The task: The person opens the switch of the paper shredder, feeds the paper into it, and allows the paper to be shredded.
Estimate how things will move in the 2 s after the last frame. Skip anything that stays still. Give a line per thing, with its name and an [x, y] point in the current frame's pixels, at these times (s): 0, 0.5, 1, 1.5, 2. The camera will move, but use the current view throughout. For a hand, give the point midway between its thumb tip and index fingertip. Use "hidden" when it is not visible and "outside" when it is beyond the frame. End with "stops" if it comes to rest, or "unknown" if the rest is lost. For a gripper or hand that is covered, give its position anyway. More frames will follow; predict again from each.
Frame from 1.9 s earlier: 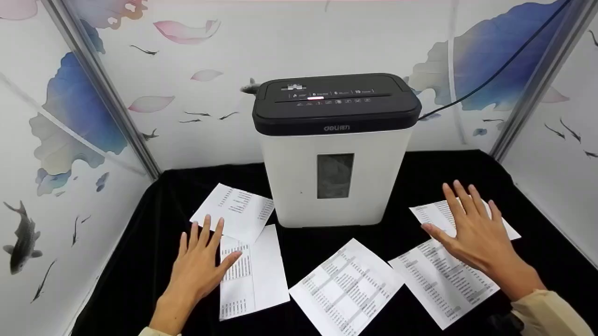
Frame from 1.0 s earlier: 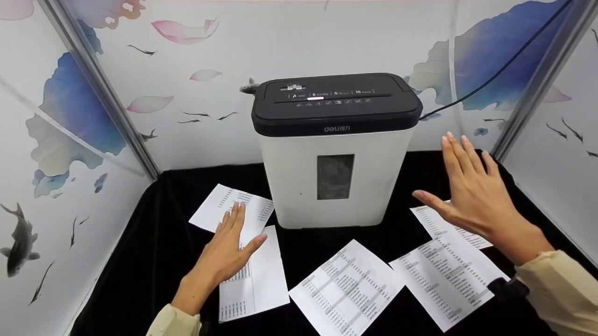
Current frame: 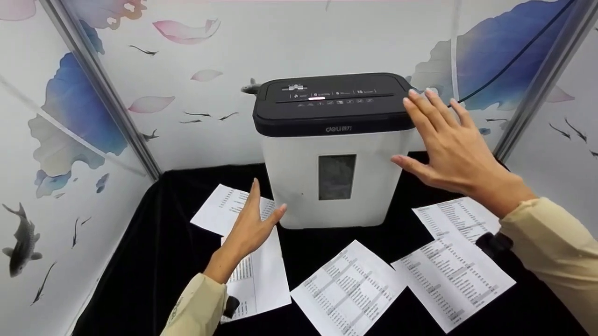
left hand: [274, 192] [281, 180] [282, 173] stops
right hand: [403, 131] [370, 113] unknown

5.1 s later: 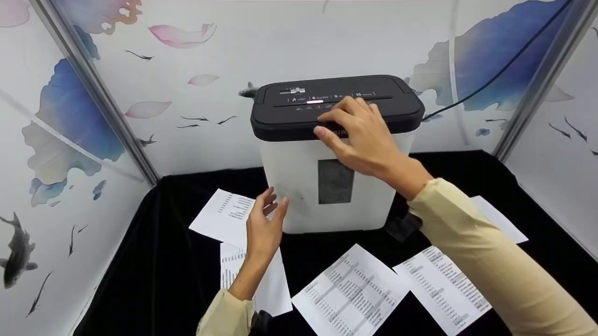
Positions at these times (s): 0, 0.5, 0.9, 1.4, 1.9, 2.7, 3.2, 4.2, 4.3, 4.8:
printed paper sheet: [350, 294] [350, 294] [350, 294] [350, 294] [350, 294] [350, 293] [351, 289] [342, 281] [342, 278] [337, 270]
left hand: [284, 195] [288, 222] [292, 247] [297, 275] [300, 292] [305, 296] [301, 283] [305, 278] [303, 274] [297, 259]
right hand: [322, 128] [344, 160] [352, 194] [360, 222] [369, 251] [385, 268] [387, 270] [387, 265] [387, 265] [386, 270]

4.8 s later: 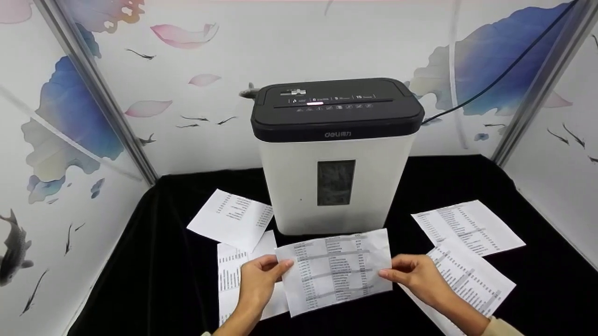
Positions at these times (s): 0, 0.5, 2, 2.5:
printed paper sheet: [335, 272] [337, 255] [337, 183] [335, 145]
left hand: [295, 260] [295, 244] [291, 170] [287, 131]
right hand: [384, 273] [388, 263] [392, 191] [391, 158]

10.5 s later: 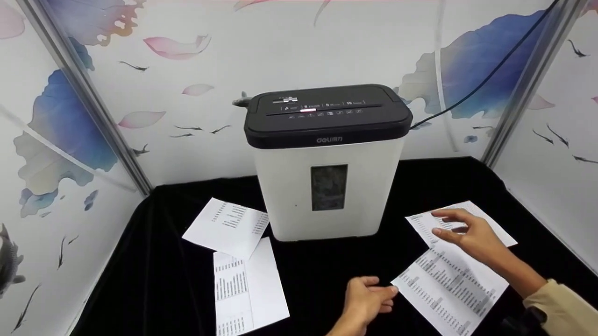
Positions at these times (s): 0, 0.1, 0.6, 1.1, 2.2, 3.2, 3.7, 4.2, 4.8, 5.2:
printed paper sheet: [450, 287] [450, 287] [450, 287] [450, 287] [451, 288] [434, 279] [411, 275] [389, 267] [366, 256] [355, 247]
left hand: [392, 283] [395, 287] [402, 292] [409, 291] [413, 293] [389, 282] [365, 269] [343, 259] [320, 245] [308, 235]
right hand: [435, 222] [439, 225] [457, 240] [472, 248] [476, 259] [467, 252] [451, 251] [436, 254] [419, 249] [410, 241]

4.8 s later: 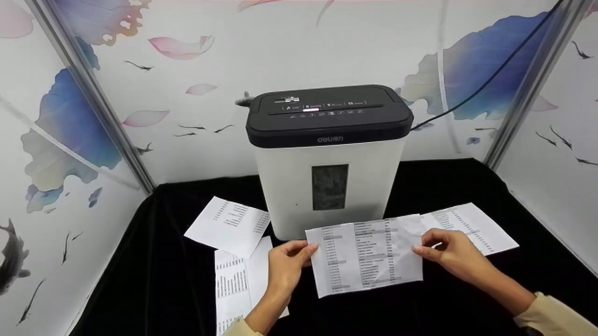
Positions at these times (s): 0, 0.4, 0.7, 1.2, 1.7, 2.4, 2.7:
printed paper sheet: [365, 255] [355, 245] [349, 237] [343, 220] [339, 203] [332, 160] hidden
left hand: [320, 244] [308, 234] [302, 225] [296, 208] [292, 190] [281, 148] unknown
right hand: [419, 249] [410, 242] [404, 234] [402, 217] [401, 201] [398, 157] unknown

